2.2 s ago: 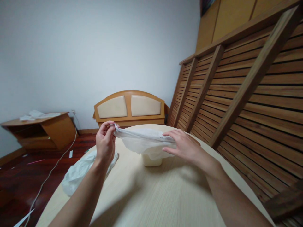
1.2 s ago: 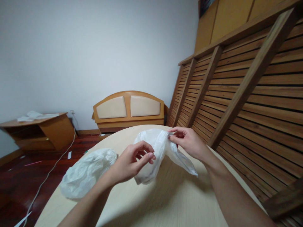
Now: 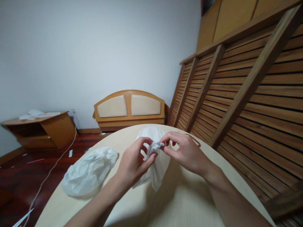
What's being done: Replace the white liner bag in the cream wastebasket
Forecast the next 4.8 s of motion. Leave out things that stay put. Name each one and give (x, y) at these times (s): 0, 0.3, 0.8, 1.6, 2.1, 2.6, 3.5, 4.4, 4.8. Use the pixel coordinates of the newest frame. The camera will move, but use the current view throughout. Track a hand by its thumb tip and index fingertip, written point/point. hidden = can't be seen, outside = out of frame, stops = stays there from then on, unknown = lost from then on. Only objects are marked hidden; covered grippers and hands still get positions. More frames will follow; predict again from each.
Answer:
white plastic liner bag: (155, 158) (156, 144) (152, 143) (163, 133) (180, 127) (178, 139) (181, 161) (177, 146) (177, 135)
small cream wastebasket: (155, 161) (155, 161) (155, 161) (155, 161) (155, 161) (155, 161) (158, 151) stops
left hand: (154, 154)/(153, 146) (147, 153)/(146, 149) (150, 141)/(144, 140) (151, 144)/(144, 130) (150, 145)/(154, 141) (150, 146)/(151, 150) (159, 156)/(161, 156) (158, 152)/(155, 154) (156, 150)/(155, 151)
right hand: (162, 145)/(160, 146) (172, 133)/(171, 133) (164, 152)/(158, 142) (179, 124)/(179, 122) (213, 110)/(209, 111) (197, 127)/(196, 126) (169, 160)/(168, 130) (176, 135)/(168, 129) (186, 122)/(181, 118)

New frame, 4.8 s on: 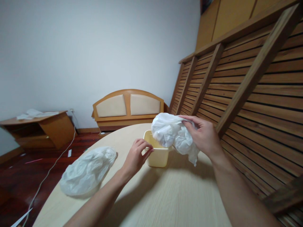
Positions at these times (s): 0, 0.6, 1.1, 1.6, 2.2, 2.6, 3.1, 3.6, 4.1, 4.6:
white plastic liner bag: (174, 134) (182, 146) (168, 165) (162, 179) (154, 185) (164, 184) (164, 180) (174, 179) (155, 184) (153, 186)
small cream wastebasket: (157, 150) (145, 143) (145, 138) (142, 138) stops
left hand: (153, 149)/(152, 150) (141, 140)/(141, 142) (135, 142)/(140, 132) (139, 167)/(144, 148) (124, 166)/(126, 169) (146, 195)/(140, 162) (158, 196)/(159, 176) (150, 193)/(155, 170) (147, 184)/(144, 158) (144, 219)/(151, 170)
right hand: (183, 121)/(178, 117) (182, 125)/(174, 121) (165, 147)/(158, 148) (152, 154)/(146, 153) (154, 160)/(148, 153) (170, 171)/(164, 163) (167, 201)/(159, 159) (153, 194)/(148, 162) unknown

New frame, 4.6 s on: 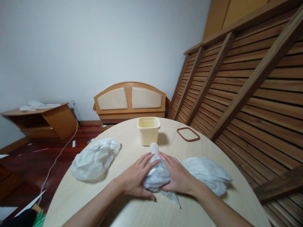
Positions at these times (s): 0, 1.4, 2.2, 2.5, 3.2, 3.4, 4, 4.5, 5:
white plastic liner bag: (162, 173) (157, 167) (155, 170) (138, 167) (137, 168) (140, 177) (149, 182) (153, 180) (155, 182)
left hand: (156, 199)/(160, 159) (149, 180)/(152, 167) (150, 183)/(150, 181) (166, 191)/(164, 164) (156, 179)/(161, 179) (166, 179)/(161, 179) (168, 149)/(168, 158) (164, 153)/(163, 145) (166, 167)/(168, 162)
right hand: (160, 191)/(155, 154) (199, 159)/(185, 156) (182, 169)/(172, 165) (182, 173)/(172, 172) (178, 176)/(169, 170) (171, 181)/(167, 168) (173, 159)/(165, 150) (171, 167)/(163, 158) (174, 168)/(167, 165)

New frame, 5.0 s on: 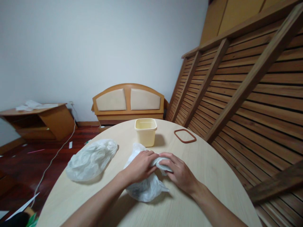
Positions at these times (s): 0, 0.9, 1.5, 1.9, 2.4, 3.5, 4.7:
white plastic liner bag: (147, 180) (148, 178) (146, 181) (147, 180) (149, 179) (151, 179) (156, 172)
left hand: (158, 166)/(160, 161) (156, 161)/(159, 159) (161, 167)/(161, 160) (157, 166)/(159, 167) (160, 163)/(161, 151) (160, 161)/(162, 155) (157, 164)/(157, 155)
right hand: (166, 167)/(159, 164) (170, 159)/(163, 153) (168, 161)/(162, 160) (169, 159)/(161, 156) (168, 158)/(161, 154) (165, 162)/(161, 160) (166, 159)/(161, 153)

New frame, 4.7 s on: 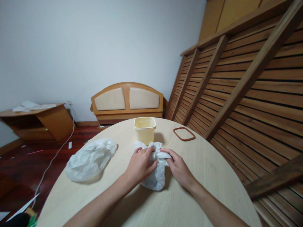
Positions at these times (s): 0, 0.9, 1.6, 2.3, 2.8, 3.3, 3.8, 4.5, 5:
white plastic liner bag: (154, 170) (156, 172) (156, 172) (156, 171) (156, 171) (156, 171) (154, 172) (155, 163) (149, 154)
left hand: (156, 162)/(156, 153) (160, 164)/(157, 153) (157, 164)/(162, 156) (157, 159)/(161, 152) (156, 160)/(163, 154) (156, 161)/(161, 154) (154, 161)/(158, 161) (153, 147)/(154, 145) (154, 138)/(153, 136)
right hand: (165, 157)/(159, 151) (163, 160)/(162, 152) (165, 162)/(161, 155) (166, 158)/(163, 154) (166, 158)/(163, 157) (167, 160)/(161, 154) (165, 161)/(162, 155) (158, 142)/(154, 139) (155, 137)/(152, 135)

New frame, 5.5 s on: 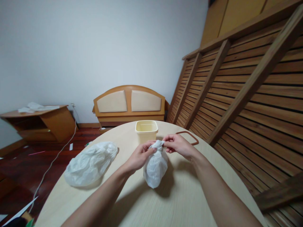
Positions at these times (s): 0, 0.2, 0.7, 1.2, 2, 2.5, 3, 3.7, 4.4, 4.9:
white plastic liner bag: (155, 165) (153, 163) (149, 164) (151, 166) (151, 168) (151, 166) (156, 174) (182, 168) (208, 160) (208, 161)
left hand: (160, 148)/(163, 146) (158, 146)/(161, 146) (154, 143)/(155, 143) (152, 147)/(151, 143) (152, 153)/(151, 154) (153, 152)/(149, 154) unknown
right hand: (159, 144)/(162, 144) (156, 141)/(156, 140) (150, 147)/(149, 142) (158, 161)/(156, 153) (151, 182)/(151, 149) (150, 177)/(150, 146) (149, 175)/(148, 147) (173, 166)/(169, 147) (200, 150)/(199, 141) (197, 154)/(200, 143)

